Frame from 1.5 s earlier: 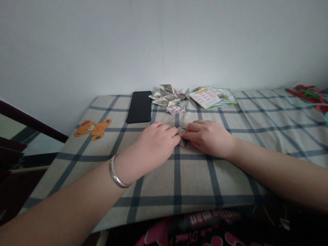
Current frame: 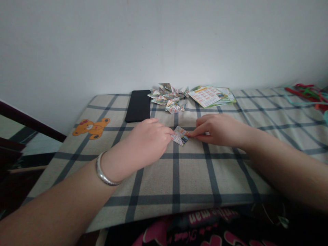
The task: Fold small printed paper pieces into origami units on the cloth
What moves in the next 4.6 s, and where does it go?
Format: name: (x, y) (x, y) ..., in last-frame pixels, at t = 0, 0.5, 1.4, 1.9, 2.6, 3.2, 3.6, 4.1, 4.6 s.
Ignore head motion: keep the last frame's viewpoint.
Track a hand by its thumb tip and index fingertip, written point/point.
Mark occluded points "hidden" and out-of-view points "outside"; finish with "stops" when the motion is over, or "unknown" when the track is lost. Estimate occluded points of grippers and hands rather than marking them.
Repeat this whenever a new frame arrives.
small folded printed paper: (180, 135) (180, 136) (181, 136) (184, 137) (184, 142) (183, 145) (182, 140) (182, 133) (184, 134)
left hand: (168, 140)/(172, 141) (166, 140)/(173, 139) (174, 139)/(172, 139) (177, 141)/(176, 141) (180, 143)/(182, 133) (179, 142)/(178, 138) (177, 138)/(181, 134) (175, 132)/(177, 134) (176, 136)/(180, 137)
right hand: (196, 137)/(187, 138) (195, 137)/(188, 137) (193, 137)/(193, 138) (189, 134)/(187, 132) (191, 136)/(189, 137) (186, 140)/(184, 137) (187, 139)/(188, 137) (190, 136)/(186, 134) (191, 132)/(184, 128)

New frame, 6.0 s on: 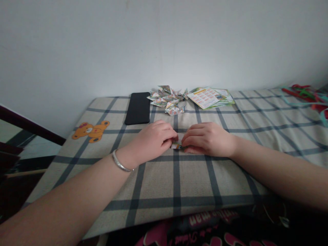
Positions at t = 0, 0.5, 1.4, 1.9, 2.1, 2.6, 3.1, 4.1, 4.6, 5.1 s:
small folded printed paper: (177, 144) (181, 146) (183, 140) (183, 140) (183, 140) (183, 139) (183, 139) (183, 141) (183, 138) (184, 138)
left hand: (172, 139)/(175, 142) (177, 145)/(176, 144) (179, 145)/(176, 147) (177, 145)/(175, 146) (177, 145)/(175, 147) (179, 142)/(175, 146) (179, 142)/(174, 145) (179, 143)/(179, 144) (179, 144)/(180, 143) (179, 142)/(182, 140)
right hand: (185, 152)/(184, 147) (184, 150)/(188, 147) (189, 147)/(189, 145) (191, 145)/(191, 145) (193, 144)/(192, 144) (191, 139)/(190, 141) (191, 139)/(190, 139) (185, 136)/(186, 136) (188, 134)/(186, 133) (189, 139)/(184, 137)

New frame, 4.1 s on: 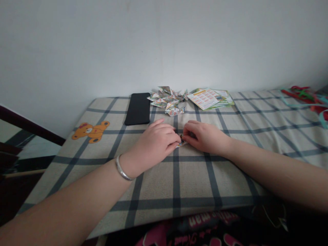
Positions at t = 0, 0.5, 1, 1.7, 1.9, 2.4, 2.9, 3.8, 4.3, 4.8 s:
left hand: (179, 144)/(179, 145) (179, 145)/(180, 144) (179, 143)/(182, 141) (180, 141)/(180, 140) (180, 143)/(183, 141) (174, 148)/(182, 144) (173, 146)/(180, 144) (167, 144)/(175, 147) (171, 147)/(174, 145) (173, 144)/(176, 143)
right hand: (185, 137)/(186, 137) (187, 135)/(186, 134) (189, 140)/(184, 138) (188, 141)/(185, 138) (188, 140)/(185, 138) (189, 139)/(187, 137) (188, 144)/(190, 145) (199, 140)/(200, 145) (195, 143)/(197, 143) (186, 141)/(187, 140)

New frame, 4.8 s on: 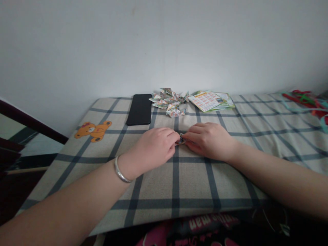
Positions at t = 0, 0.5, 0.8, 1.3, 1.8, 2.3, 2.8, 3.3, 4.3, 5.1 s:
left hand: (174, 144)/(176, 144) (175, 142)/(178, 136) (176, 141)/(177, 138) (176, 140)/(178, 137) (177, 137)/(178, 135) (177, 137)/(179, 136) (178, 133)/(177, 133) (177, 136)/(180, 129) (175, 141)/(179, 135) (176, 140)/(181, 134)
right hand: (187, 142)/(188, 141) (187, 142)/(187, 140) (188, 141)/(188, 141) (189, 141)/(187, 140) (190, 138)/(185, 137) (187, 139)/(183, 139) (186, 140)/(182, 139) (183, 138)/(183, 136) stops

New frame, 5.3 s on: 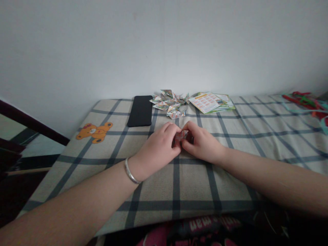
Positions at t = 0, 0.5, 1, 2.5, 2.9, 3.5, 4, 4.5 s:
small folded printed paper: (182, 135) (182, 135) (182, 135) (185, 128) (181, 132) (182, 135) (180, 134) (181, 129)
left hand: (176, 142)/(181, 136) (176, 142)/(181, 136) (176, 141)/(180, 137) (179, 135)/(183, 130) (179, 132)/(179, 130) (178, 133)/(181, 131) (175, 135)/(183, 135) (181, 136)/(183, 123)
right hand: (183, 141)/(183, 136) (183, 142)/(182, 136) (183, 142)/(182, 136) (185, 135)/(186, 134) (184, 133)/(183, 136) (184, 138)/(186, 133) (182, 134)/(187, 135) (182, 131)/(186, 132)

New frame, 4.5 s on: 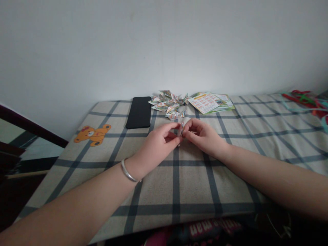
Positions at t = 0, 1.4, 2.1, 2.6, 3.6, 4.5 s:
small folded printed paper: (180, 131) (181, 134) (182, 135) (186, 134) (180, 136) (178, 139)
left hand: (180, 138)/(182, 125) (179, 133)/(178, 133) (177, 134)/(178, 132) (184, 138)/(183, 133) (177, 136)/(179, 129) (172, 139)/(179, 138)

